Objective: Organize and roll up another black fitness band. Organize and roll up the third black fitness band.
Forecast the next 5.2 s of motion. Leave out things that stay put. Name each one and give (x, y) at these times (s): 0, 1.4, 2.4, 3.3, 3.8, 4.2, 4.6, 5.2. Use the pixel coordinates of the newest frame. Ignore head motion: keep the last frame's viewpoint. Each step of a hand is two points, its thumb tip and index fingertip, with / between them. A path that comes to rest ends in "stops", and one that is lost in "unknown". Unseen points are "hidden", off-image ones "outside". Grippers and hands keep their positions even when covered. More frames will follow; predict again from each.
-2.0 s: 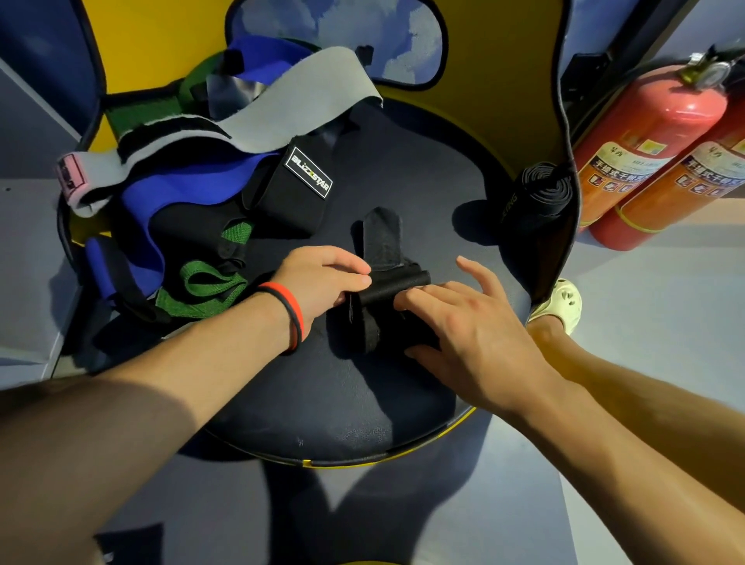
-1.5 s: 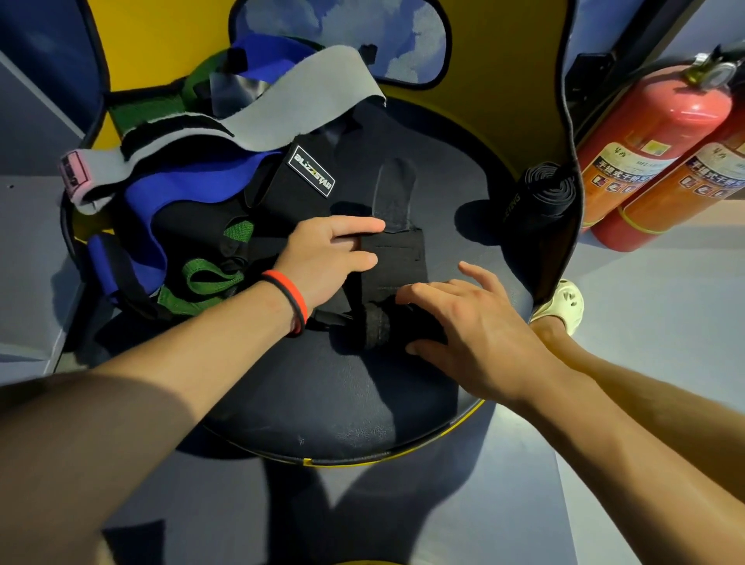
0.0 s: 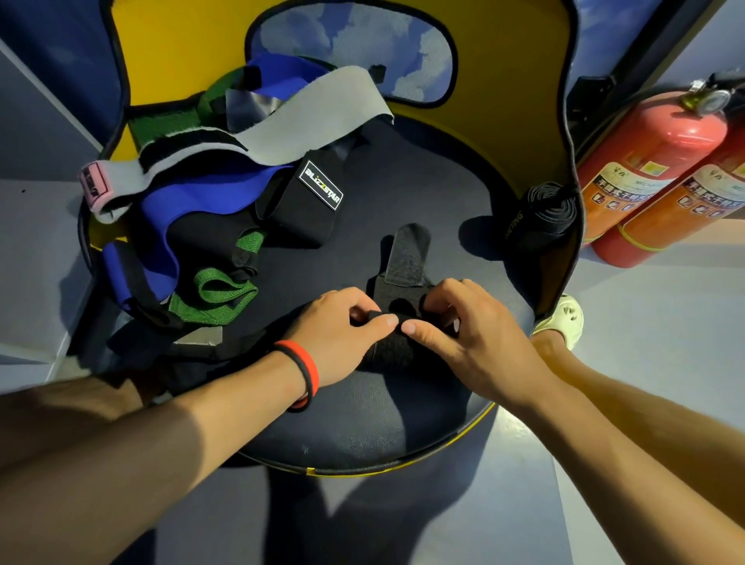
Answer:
black fitness band with yellow lettering: (398, 315) (397, 334) (404, 334) (409, 317) (441, 299) (522, 271) (527, 258) (549, 252)
left hand: (394, 312)/(381, 315) (401, 299)/(347, 331) (412, 324)/(389, 329) (420, 321)/(411, 289) (457, 340)/(443, 269) (536, 299)/(520, 256) (547, 284)/(521, 254) (412, 301)/(413, 289)
right hand: (405, 326)/(430, 314) (400, 363)/(421, 321) (422, 307)/(421, 306) (407, 355)/(411, 283) (454, 331)/(452, 271) (539, 280)/(538, 252) (544, 275)/(540, 253) (469, 286)/(468, 254)

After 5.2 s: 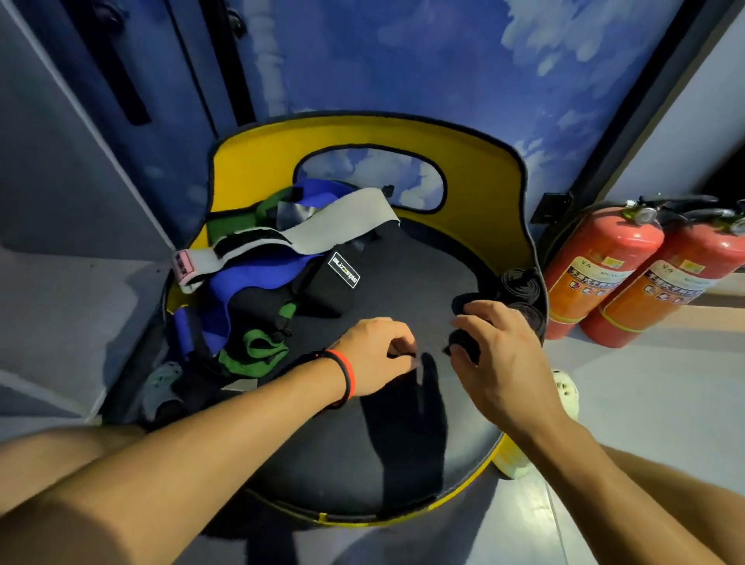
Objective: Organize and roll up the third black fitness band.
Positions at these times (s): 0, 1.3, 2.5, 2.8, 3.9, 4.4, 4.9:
black fitness band with white label: (329, 283) (339, 277) (358, 313) (359, 328) (347, 315) (355, 317) (358, 315)
gray fitness band with pink label: (297, 239) (297, 239) (285, 232) (287, 230) (291, 209) (273, 200) (263, 225)
blue fitness band: (250, 277) (250, 277) (246, 271) (245, 273) (282, 277) (289, 266) (258, 268)
green fitness band: (258, 350) (258, 350) (258, 350) (363, 250) (324, 234) (317, 224) (281, 269)
left hand: (413, 360)/(413, 351) (301, 301)/(313, 250) (356, 277)/(376, 226) (361, 261)/(356, 250) (307, 237)/(294, 230) (301, 244)/(293, 210) (329, 311)/(335, 293)
right hand: (456, 348)/(455, 323) (351, 308)/(358, 298) (364, 298)/(376, 305) (353, 290)/(377, 293) (390, 270)/(395, 283) (416, 298)/(425, 304) (411, 294)/(424, 303)

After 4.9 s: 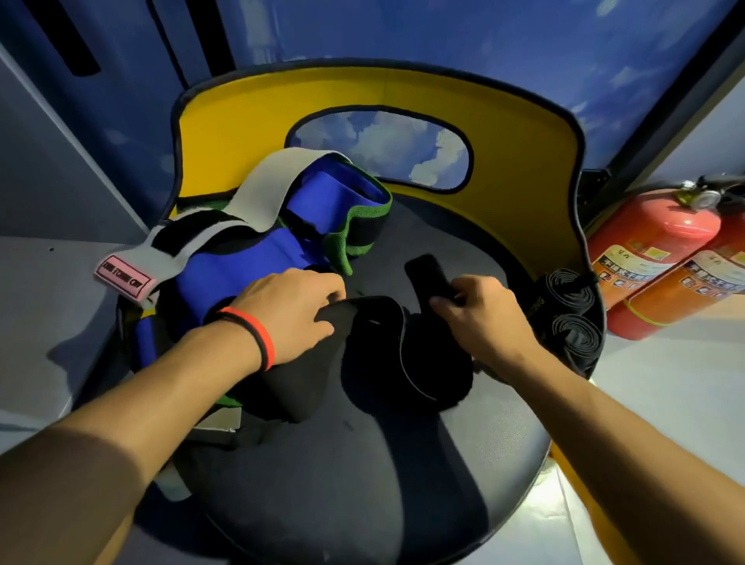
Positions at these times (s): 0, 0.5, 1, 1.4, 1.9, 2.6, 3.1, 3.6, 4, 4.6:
black fitness band with white label: (372, 332) (399, 302) (409, 321) (399, 325) (400, 327) (433, 339) (424, 335) stops
blue fitness band: (244, 266) (244, 266) (244, 266) (244, 266) (244, 266) (244, 266) (244, 266) (244, 266) (244, 266) (269, 260)
green fitness band: (355, 239) (355, 239) (355, 239) (355, 239) (355, 239) (355, 239) (355, 239) (355, 239) (268, 338) (307, 333)
left hand: (334, 323)/(342, 300) (370, 324)/(351, 315) (384, 348)/(374, 343) (360, 344)/(358, 331) (388, 394)/(380, 365) (454, 430)/(424, 373) (349, 369)/(370, 325) (197, 339)/(216, 315) (228, 368)/(256, 347) (272, 348)/(268, 336)
right hand: (435, 300)/(451, 312) (439, 277)/(441, 273) (432, 352)/(422, 281) (450, 341)/(457, 334) (417, 338)/(410, 278) (431, 309)/(434, 272) (379, 317)/(378, 291) (207, 477)/(225, 418) (279, 403)/(283, 392) (366, 396)/(373, 386)

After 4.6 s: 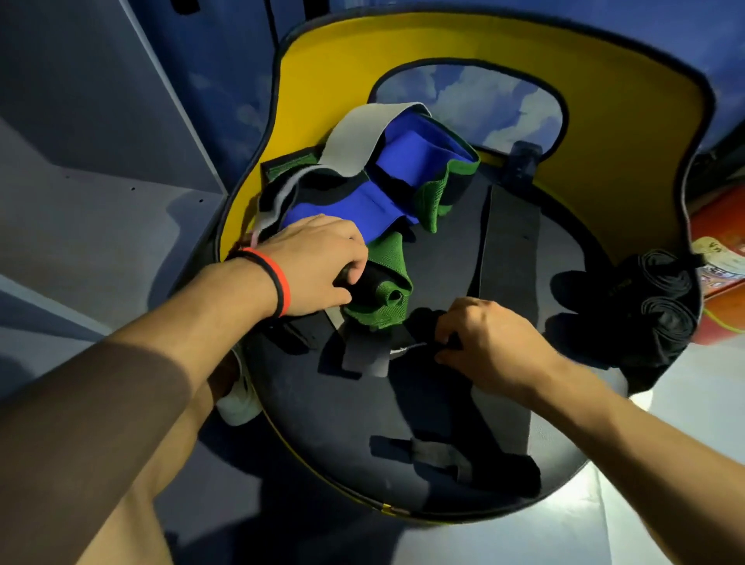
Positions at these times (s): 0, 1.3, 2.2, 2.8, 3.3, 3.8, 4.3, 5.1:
gray fitness band with pink label: (338, 161) (340, 161) (342, 161) (323, 168) (286, 159) (344, 126) stops
blue fitness band: (355, 210) (361, 205) (338, 220) (338, 220) (338, 220) (354, 212) (315, 159) (316, 170)
green fitness band: (382, 285) (345, 269) (405, 250) (386, 203) (400, 185) (416, 207) (443, 220) (429, 232)
left hand: (352, 294)/(353, 280) (304, 256)/(333, 264) (325, 197)/(333, 182) (283, 231)/(269, 199) (226, 164)/(243, 156) (360, 234)/(354, 196) (283, 139)/(286, 146) (291, 162)/(278, 159)
right hand: (436, 351)/(443, 343) (428, 341)/(420, 332) (421, 249)/(430, 288) (342, 255)/(365, 279) (375, 233)/(394, 259) (390, 286)/(407, 256) (413, 290)/(422, 276) (347, 259)/(330, 229)

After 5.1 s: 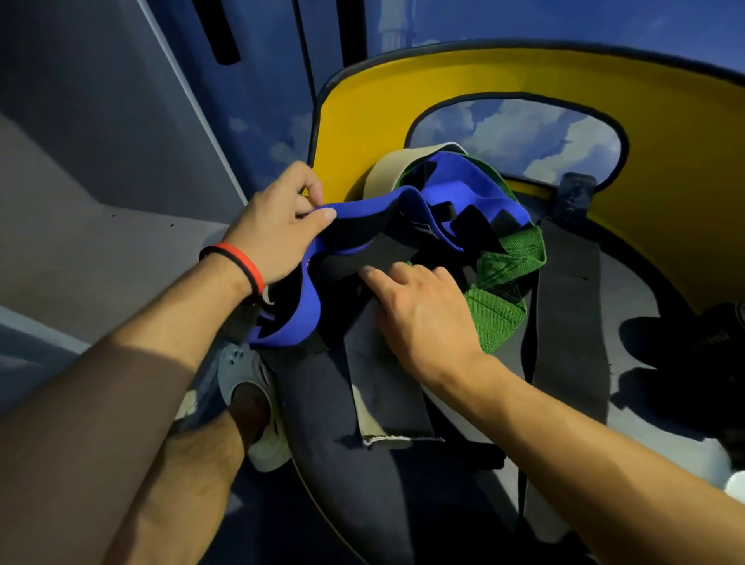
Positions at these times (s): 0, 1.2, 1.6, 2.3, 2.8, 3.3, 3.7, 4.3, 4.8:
black fitness band with white label: (355, 274) (498, 278) (528, 285) (537, 324) (571, 279) (600, 245) (577, 316) (519, 306) (635, 359)
blue fitness band: (355, 215) (377, 231) (430, 233) (418, 240) (447, 226) (428, 207) (429, 227) (436, 231) (409, 231)
left hand: (331, 209)/(317, 208) (292, 239)/(346, 237) (420, 273)/(430, 272) (520, 340)/(519, 287) (426, 319)/(440, 234) (390, 295)/(378, 212) (439, 303)/(448, 245) (454, 294)/(510, 276) (361, 275)/(378, 241)
right hand: (388, 308)/(370, 276) (636, 303)/(629, 295) (666, 312)/(656, 317) (541, 353)/(563, 290) (606, 289)/(620, 319) (685, 290)/(685, 301) (583, 375)/(662, 387) (524, 308)/(530, 316) (659, 321)/(632, 293)

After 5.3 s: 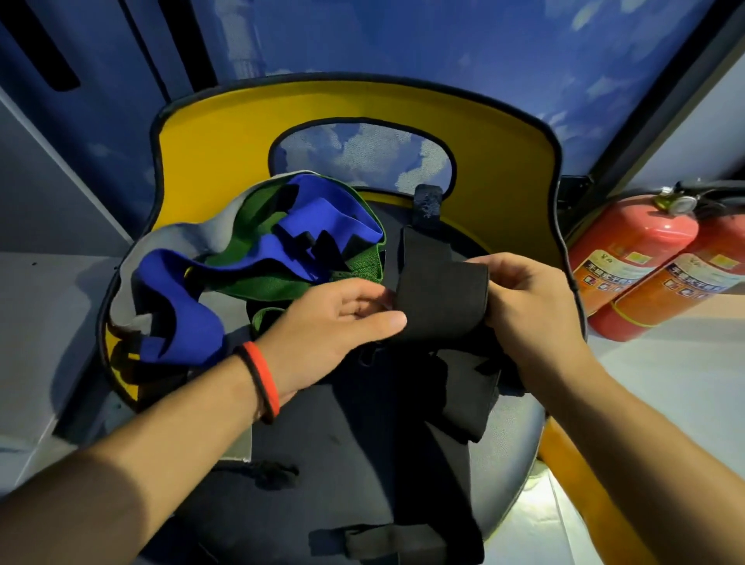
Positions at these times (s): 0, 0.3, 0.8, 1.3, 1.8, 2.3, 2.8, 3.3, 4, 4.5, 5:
black fitness band with white label: (428, 414) (428, 414) (428, 414) (428, 414) (428, 414) (428, 414) (428, 414) (438, 373) (460, 409) (457, 409) (467, 386)
black fitness band with white label: (448, 320) (436, 330) (390, 347) (376, 399) (354, 469) (347, 458) (341, 422) (321, 374) (302, 410) (305, 431) (328, 412)
left hand: (406, 321)/(396, 300) (396, 320)/(392, 341) (358, 374)/(361, 348) (327, 413)/(319, 404) (375, 412)/(383, 381) (405, 378)/(401, 352) (378, 315)/(387, 268) (340, 274)/(340, 219) (348, 305)/(352, 279) (352, 322)/(347, 293) (348, 292)/(341, 263)
right hand: (462, 274)/(455, 269) (454, 273)/(449, 276) (409, 405)/(372, 372) (437, 359)/(446, 363) (435, 402)/(435, 361) (435, 362)/(445, 345) (429, 298)/(442, 264) (402, 309)/(412, 274) (427, 332)/(428, 311) (433, 319)/(447, 322) (436, 286)/(470, 303)

